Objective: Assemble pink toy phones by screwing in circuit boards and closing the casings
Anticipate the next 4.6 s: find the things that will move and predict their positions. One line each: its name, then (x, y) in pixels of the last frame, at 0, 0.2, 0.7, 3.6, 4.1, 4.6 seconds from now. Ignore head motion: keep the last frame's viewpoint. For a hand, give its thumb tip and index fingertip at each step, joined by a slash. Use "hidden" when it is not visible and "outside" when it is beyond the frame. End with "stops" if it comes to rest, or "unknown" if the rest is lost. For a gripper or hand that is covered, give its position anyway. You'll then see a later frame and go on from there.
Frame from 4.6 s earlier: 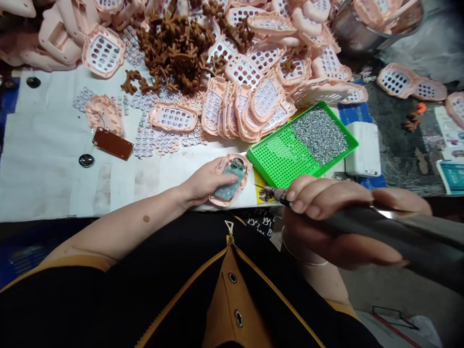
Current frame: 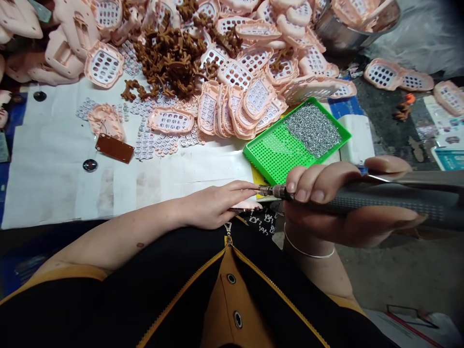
pink toy phone back casing with circuit board: (245, 202) (245, 203) (246, 205) (182, 177) (145, 174) (141, 178)
left hand: (234, 211)/(267, 196) (232, 211)/(263, 197) (234, 212)/(267, 200) (186, 172)/(197, 161) (118, 155)/(156, 144) (118, 169)/(154, 143)
right hand: (405, 219)/(384, 169) (399, 214)/(374, 169) (408, 221)/(381, 170) unknown

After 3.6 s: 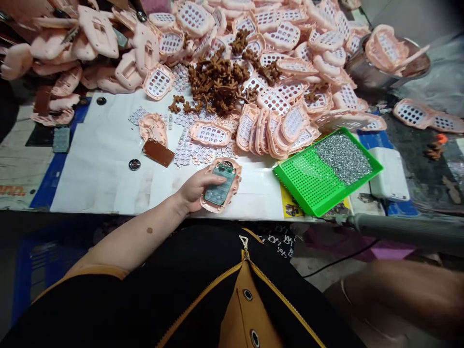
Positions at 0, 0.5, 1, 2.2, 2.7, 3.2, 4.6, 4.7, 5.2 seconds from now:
pink toy phone back casing with circuit board: (220, 185) (192, 178) (187, 181) (203, 194) (203, 195) (205, 200) stops
brown plastic antlers: hidden hidden (271, 65) (218, 165) (215, 166) (217, 174) (222, 173) (221, 173) (219, 177)
left hand: (227, 181)/(236, 172) (176, 158)/(202, 151) (175, 170)/(198, 150) (200, 168)/(221, 182) (200, 168)/(224, 183) (202, 170)/(226, 191) (205, 171)/(227, 193) stops

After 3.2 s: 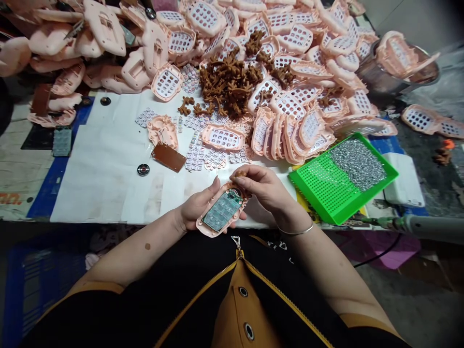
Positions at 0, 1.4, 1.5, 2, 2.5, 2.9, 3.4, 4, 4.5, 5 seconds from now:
pink toy phone back casing with circuit board: (223, 210) (223, 211) (222, 211) (222, 211) (190, 188) (184, 181) (206, 177) (226, 186) (216, 180) (215, 184)
brown plastic antlers: (238, 182) (242, 181) (241, 181) (238, 185) (193, 156) (182, 149) (205, 142) (222, 145) (207, 137) (215, 147)
pink toy phone front casing with keypad: (311, 130) (311, 130) (311, 130) (311, 130) (311, 130) (311, 130) (311, 130) (321, 120) (248, 172) (245, 186)
left hand: (219, 177)/(245, 199) (221, 178)/(246, 201) (221, 179)/(245, 203) (221, 178)/(246, 204) (173, 160)/(206, 172) (162, 155)/(199, 160) (181, 154)/(221, 161) (205, 165)/(239, 165) (190, 154)/(222, 151) (197, 153)/(225, 160)
right hand: (238, 178)/(235, 178) (233, 182)/(239, 187) (232, 183)/(239, 188) (234, 179)/(236, 187) (225, 147)/(224, 134) (217, 145)/(223, 116) (313, 130)/(334, 122) (308, 132)/(341, 116) (249, 194)/(272, 161) (265, 180)/(239, 182)

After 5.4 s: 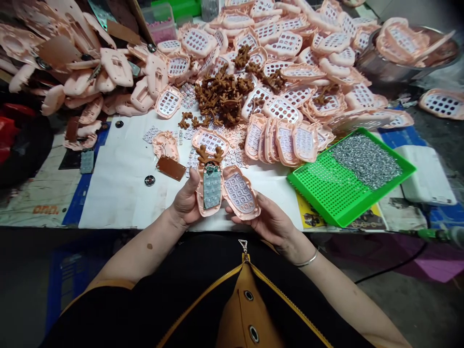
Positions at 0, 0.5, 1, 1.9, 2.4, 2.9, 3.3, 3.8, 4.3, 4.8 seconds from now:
pink toy phone back casing with circuit board: (211, 189) (206, 188) (225, 189) (216, 193) (214, 211) (218, 215) (222, 216) (208, 200) (213, 190) (224, 188)
brown plastic antlers: (210, 156) (203, 150) (230, 154) (203, 164) (207, 181) (214, 185) (223, 185) (209, 170) (207, 157) (231, 155)
pink toy phone front casing with keypad: (240, 193) (247, 189) (236, 185) (261, 183) (259, 184) (259, 185) (259, 183) (258, 182) (237, 185) (233, 183)
left hand: (195, 163)/(221, 166) (189, 164)/(219, 165) (234, 176)/(237, 176) (211, 177)/(223, 173) (212, 181)/(222, 188) (214, 194)/(227, 194) (213, 199)/(231, 196) (196, 178)/(221, 182) (210, 169)/(215, 169) (241, 178)/(233, 164)
right hand: (256, 194)/(237, 190) (257, 203)/(238, 194) (235, 206)/(234, 178) (270, 194)/(255, 182) (266, 194)/(251, 185) (266, 195)/(252, 186) (265, 194)/(252, 183) (264, 191)/(252, 183) (237, 199)/(233, 181) (229, 204)/(230, 180)

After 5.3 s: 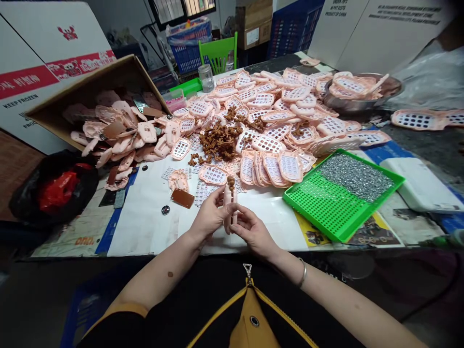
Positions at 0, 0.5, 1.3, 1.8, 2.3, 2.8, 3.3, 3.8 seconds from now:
pink toy phone back casing with circuit board: (227, 209) (227, 207) (234, 209) (237, 214) (239, 214) (235, 216) (255, 214) (259, 210)
brown plastic antlers: (231, 183) (230, 184) (226, 199) (231, 191) (224, 195) (231, 206) (262, 204) (273, 200)
pink toy phone front casing with keypad: (234, 207) (232, 206) (238, 216) (240, 219) (242, 210) (236, 212) (255, 210) (257, 207)
left hand: (240, 202)/(233, 187) (242, 207)/(236, 189) (236, 209)/(237, 199) (239, 200)/(244, 198) (238, 208)/(242, 202) (244, 213)/(241, 206) (254, 221)/(254, 205) (254, 221)/(253, 205)
right hand: (230, 227)/(231, 205) (229, 229)/(231, 207) (244, 208)/(235, 203) (245, 199)/(236, 204) unknown

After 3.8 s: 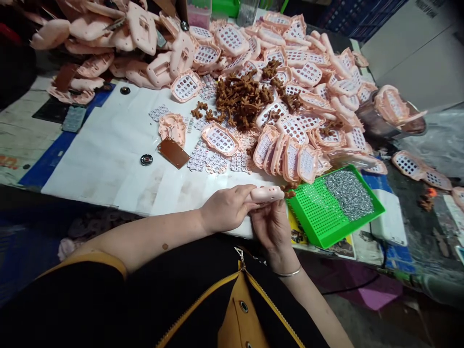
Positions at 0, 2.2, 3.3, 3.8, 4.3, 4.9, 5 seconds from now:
pink toy phone back casing with circuit board: (265, 195) (242, 201) (245, 188) (253, 193) (292, 229) (287, 219) (288, 220)
grey electric screwdriver: (422, 266) (422, 266) (422, 266) (422, 266) outside outside outside
brown plastic antlers: (289, 190) (226, 170) (231, 162) (244, 161) (304, 202) (294, 194) (294, 194)
pink toy phone front casing with keypad: (265, 191) (247, 197) (250, 183) (258, 190) (293, 230) (288, 220) (289, 221)
left hand: (257, 205)/(261, 189) (237, 181)/(240, 178) (227, 159)/(244, 165) (246, 166)/(251, 163) (312, 229)/(303, 222) (306, 217)/(294, 212) (307, 216)/(294, 210)
right hand: (280, 196)/(277, 186) (252, 218)/(237, 202) (240, 209)/(242, 185) (256, 225)/(262, 188) outside (444, 219)/(462, 206) (445, 219)/outside

